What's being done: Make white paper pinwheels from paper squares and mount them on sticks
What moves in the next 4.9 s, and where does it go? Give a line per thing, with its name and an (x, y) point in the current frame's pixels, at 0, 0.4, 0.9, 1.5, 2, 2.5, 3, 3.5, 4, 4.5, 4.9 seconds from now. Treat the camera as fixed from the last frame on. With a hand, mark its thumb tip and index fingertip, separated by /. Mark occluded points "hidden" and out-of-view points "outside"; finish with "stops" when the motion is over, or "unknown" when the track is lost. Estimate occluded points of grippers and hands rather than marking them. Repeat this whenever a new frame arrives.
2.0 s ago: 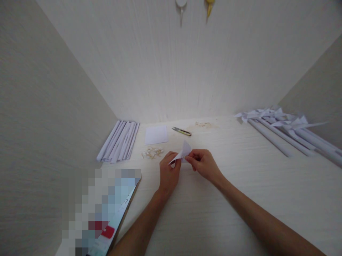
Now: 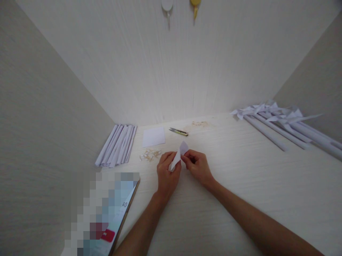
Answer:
right hand: (181, 156)/(184, 163) (181, 156)/(184, 162) (181, 157)/(185, 163) (182, 156)/(185, 162) (182, 156)/(186, 162) (182, 155)/(185, 162) (182, 155)/(184, 161) (183, 152)/(184, 161) (182, 153)/(183, 161) (181, 153)/(184, 162) (184, 150)/(185, 162)

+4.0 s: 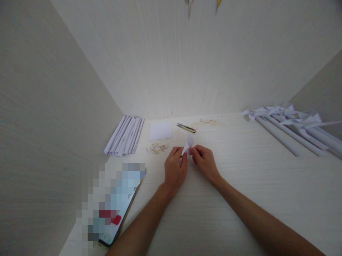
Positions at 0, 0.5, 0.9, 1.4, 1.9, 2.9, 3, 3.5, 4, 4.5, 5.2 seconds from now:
white paper pinwheel: (188, 146) (187, 146) (188, 147) (189, 150) (191, 152) (192, 152) (193, 152) (192, 154) (189, 152) (186, 151) (185, 153)
left hand: (185, 153)/(190, 152) (185, 153)/(190, 152) (186, 154)/(191, 153) (188, 155)/(193, 155) (190, 155)/(196, 155) (192, 156)/(199, 156) (192, 157)/(200, 156) (188, 156)/(193, 157) (186, 154)/(191, 157) (186, 153)/(189, 156) (187, 154)/(193, 156)
right hand: (191, 148)/(191, 157) (190, 148)/(191, 157) (192, 145)/(192, 158) (194, 144)/(195, 159) (197, 143)/(198, 158) (199, 142)/(199, 156) (199, 142)/(200, 156) (195, 145)/(197, 159) (195, 146)/(196, 157) (190, 151)/(192, 154) (188, 153)/(192, 159)

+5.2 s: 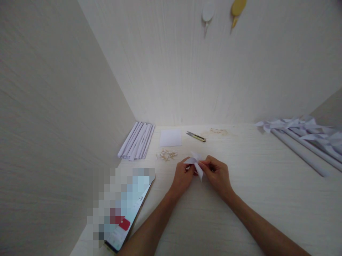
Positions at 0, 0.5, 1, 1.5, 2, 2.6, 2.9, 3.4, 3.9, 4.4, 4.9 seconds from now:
white paper pinwheel: (195, 163) (191, 163) (189, 161) (190, 161) (189, 162) (190, 164) (192, 165) (194, 165) (197, 169) (199, 165) (199, 169)
left hand: (197, 164)/(203, 166) (194, 162)/(194, 158) (192, 161)/(193, 159) (194, 162)/(194, 161) (192, 160)/(193, 163) (193, 162)/(194, 164) (195, 164)/(196, 164) (196, 164)/(197, 168) (202, 168)/(201, 172) (200, 164)/(201, 166) (200, 164)/(206, 167)
right hand: (199, 163)/(202, 170) (211, 153)/(206, 151) (209, 154)/(199, 155) (207, 156)/(198, 159) (201, 163)/(201, 167) (198, 166)/(202, 166) (199, 166)/(204, 167) (203, 162)/(201, 161) (200, 168)/(200, 162) (201, 166)/(196, 165) (200, 172)/(197, 173)

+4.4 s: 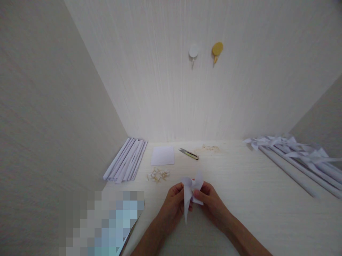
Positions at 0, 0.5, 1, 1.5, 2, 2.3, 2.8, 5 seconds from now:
white paper pinwheel: (191, 190) (191, 195) (195, 196) (195, 198) (194, 192) (192, 191) (194, 190) (199, 185)
left hand: (192, 188)/(194, 190) (192, 188)/(199, 191) (195, 191)/(196, 199) (196, 194)/(194, 200) (195, 192)/(196, 195) (195, 194)/(193, 196) (192, 189)/(192, 192) unknown
right hand: (193, 192)/(188, 190) (192, 198)/(189, 199) (194, 201)/(191, 200) (198, 203)/(194, 202) (197, 198)/(191, 194) (197, 194)/(192, 193) (196, 195)/(192, 195) (199, 186)/(201, 188)

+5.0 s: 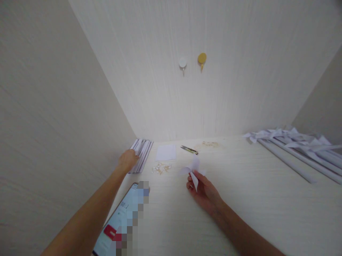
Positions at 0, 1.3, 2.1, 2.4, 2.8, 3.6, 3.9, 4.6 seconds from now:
white paper pinwheel: (193, 171) (199, 171) (189, 195) (184, 201) (199, 181) (196, 183) (194, 183) (189, 185)
rolled white paper stick: hidden (191, 192) (191, 218) (184, 221) (180, 223) (178, 227) stops
right hand: (192, 171)/(195, 173) (200, 172)/(201, 174) (190, 199)/(189, 192) (184, 207)/(182, 199) (198, 180)/(199, 181) (195, 183)/(191, 184) (193, 184)/(190, 184) (190, 187)/(188, 189)

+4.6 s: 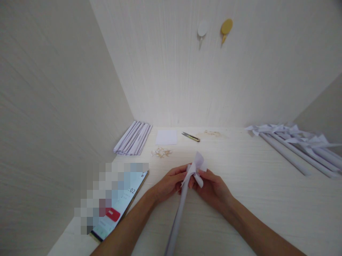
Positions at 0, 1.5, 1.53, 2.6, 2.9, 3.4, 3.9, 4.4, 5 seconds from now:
rolled white paper stick: (180, 209) (181, 211) (180, 211) (180, 214) (180, 213) (184, 210) (184, 211) (184, 213) (185, 216)
left hand: (192, 173)/(199, 172) (194, 176)/(193, 182) (194, 176)/(192, 182) (194, 176)/(192, 183) (194, 176)/(192, 183) (193, 173)/(193, 176) (194, 174)/(196, 169) (195, 176)/(195, 180) (195, 176)/(199, 177)

